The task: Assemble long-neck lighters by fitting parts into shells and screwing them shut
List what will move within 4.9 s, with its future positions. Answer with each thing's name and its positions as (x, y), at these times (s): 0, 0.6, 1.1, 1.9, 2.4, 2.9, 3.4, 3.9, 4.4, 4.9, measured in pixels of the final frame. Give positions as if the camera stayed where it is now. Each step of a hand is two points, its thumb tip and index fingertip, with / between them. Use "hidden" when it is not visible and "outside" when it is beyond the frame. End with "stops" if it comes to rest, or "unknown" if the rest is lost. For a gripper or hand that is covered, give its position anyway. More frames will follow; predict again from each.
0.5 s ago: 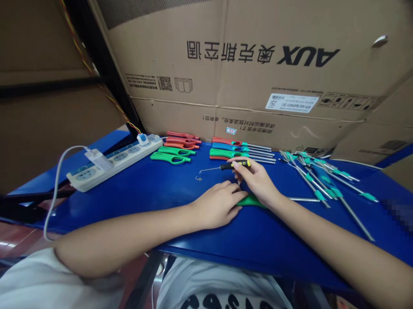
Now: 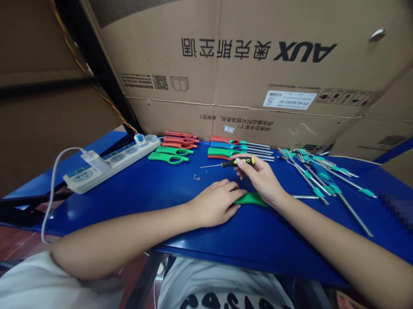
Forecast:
black and yellow screwdriver: (232, 163) (252, 158) (277, 160) (274, 167) (265, 169) (261, 170) (260, 173) (251, 170) (249, 170) (255, 170)
green long-neck lighter: (253, 199) (257, 199) (260, 198) (263, 197) (259, 197) (252, 197) (250, 197) (248, 198) (256, 199) (258, 199)
tiny metal screw: (200, 167) (213, 168) (239, 178) (244, 191) (251, 207) hidden hidden hidden hidden hidden
left hand: (239, 206)/(248, 195) (244, 206)/(250, 192) (244, 186)/(244, 179) (245, 196)/(244, 196) (253, 214)/(250, 213) (242, 206)/(248, 192) (243, 206)/(248, 194) (244, 206)/(246, 198) (247, 210)/(249, 196) (247, 211)/(253, 198)
right hand: (236, 159)/(232, 158) (259, 151)/(253, 154) (290, 142)/(281, 154) (275, 153)/(270, 156) (254, 179)/(259, 147) (253, 178)/(261, 148) (251, 181)/(262, 152) (245, 180)/(246, 151) (245, 157)/(240, 151) (249, 162)/(246, 150)

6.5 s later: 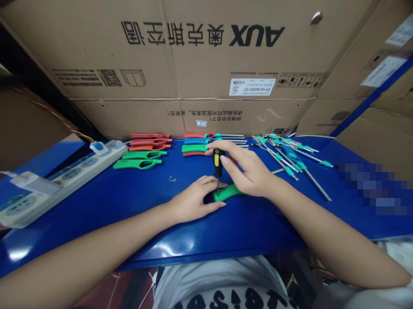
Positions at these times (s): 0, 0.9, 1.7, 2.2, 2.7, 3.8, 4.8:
black and yellow screwdriver: (218, 167) (223, 166) (229, 169) (223, 169) (220, 167) (218, 169) (220, 171)
right hand: (223, 160)/(209, 149) (229, 159)/(209, 147) (220, 168)/(216, 157) (222, 164)/(211, 151) (226, 161)/(206, 151) (223, 166)/(203, 154) (225, 167)/(202, 149)

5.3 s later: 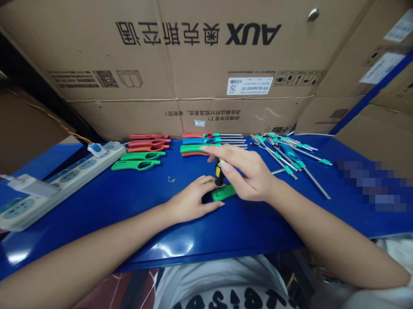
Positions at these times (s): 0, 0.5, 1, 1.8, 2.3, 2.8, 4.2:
black and yellow screwdriver: (220, 173) (220, 170) (219, 176) (215, 175) (215, 175) (263, 132) (256, 145)
green long-neck lighter: (227, 192) (227, 192) (224, 193) (221, 194) (222, 194) (216, 173) (203, 158)
left hand: (224, 204)/(226, 192) (224, 205)/(227, 190) (224, 204)/(226, 192) (223, 204)/(226, 189) (223, 203)/(226, 191) (198, 179)/(204, 171) (182, 156)/(179, 153)
right hand: (219, 169)/(202, 154) (220, 164)/(203, 147) (219, 174)/(202, 160) (211, 178)/(196, 165) (211, 177)/(198, 168) (252, 132)/(256, 128) (254, 154)/(252, 150)

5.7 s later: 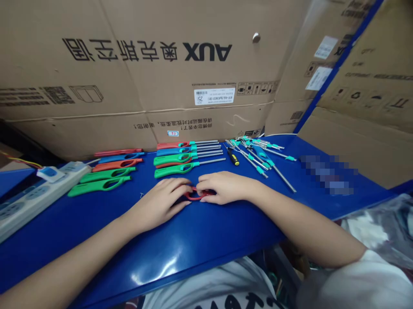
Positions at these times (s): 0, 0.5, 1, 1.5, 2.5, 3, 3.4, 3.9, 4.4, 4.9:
red lighter shell half: (196, 193) (189, 188) stops
red lighter shell half: (196, 197) (189, 192) (188, 191) (194, 210) (192, 208) (186, 210) (182, 208) (185, 208) (179, 209) (181, 209)
metal neck tube with wires: hidden hidden hidden hidden (249, 147) (218, 155) (211, 173) (214, 188) (216, 196) (222, 192)
left hand: (189, 201)/(192, 195) (187, 201)/(189, 185) (187, 197)/(188, 186) (187, 195)/(187, 185) (187, 214)/(186, 206) (177, 217)/(178, 211) (183, 205)/(181, 180) (189, 193)/(190, 176) (186, 199)/(189, 195) (187, 204)/(191, 202)
right hand: (204, 201)/(207, 199) (206, 191)/(214, 188) (207, 182)/(213, 182) (209, 200)/(226, 195) (248, 149)/(250, 149) (219, 157)/(210, 152) (209, 177)/(210, 175) (211, 192)/(210, 196) (215, 198)/(217, 197) (218, 198)/(220, 197)

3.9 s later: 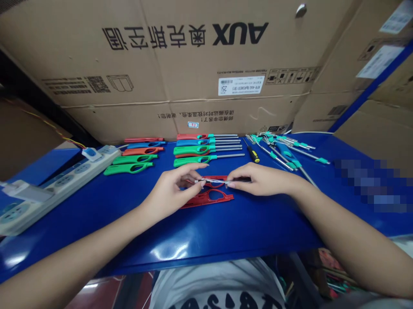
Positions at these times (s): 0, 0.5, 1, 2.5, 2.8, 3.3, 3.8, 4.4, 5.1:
metal neck tube with wires: (232, 183) (232, 191) (240, 187) (231, 192) (231, 192) (231, 193) (231, 193) (228, 191) (227, 190)
left hand: (206, 184)/(208, 168) (202, 190)/(205, 187) (203, 195)/(207, 194) (203, 199)/(207, 199) (202, 198)/(205, 199) (201, 207)/(203, 201) (198, 212)/(204, 198) (204, 206)/(212, 193) (205, 205)/(214, 201)
right hand: (229, 186)/(227, 190) (232, 192)/(233, 192) (235, 192)/(237, 192) (222, 200)/(222, 197) (225, 201)/(226, 198) (224, 202)/(225, 199) (224, 202)/(225, 199) (220, 196)/(222, 198) (220, 189)/(221, 191)

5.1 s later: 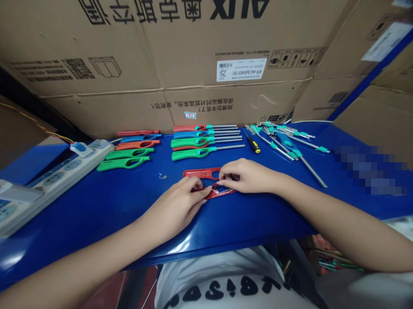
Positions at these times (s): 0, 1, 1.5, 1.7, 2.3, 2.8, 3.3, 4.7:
metal neck tube with wires: (228, 182) (253, 187) stops
small teal plastic trigger: hidden hidden (261, 137) (262, 136) (233, 163) (236, 160) (238, 158) (235, 161)
right hand: (221, 182)/(223, 183) (262, 138)/(255, 132) (263, 140)/(255, 132) (264, 139)/(257, 132) (233, 172)/(225, 162) (230, 166)/(242, 166) (231, 167)/(233, 163) (227, 169)/(233, 170)

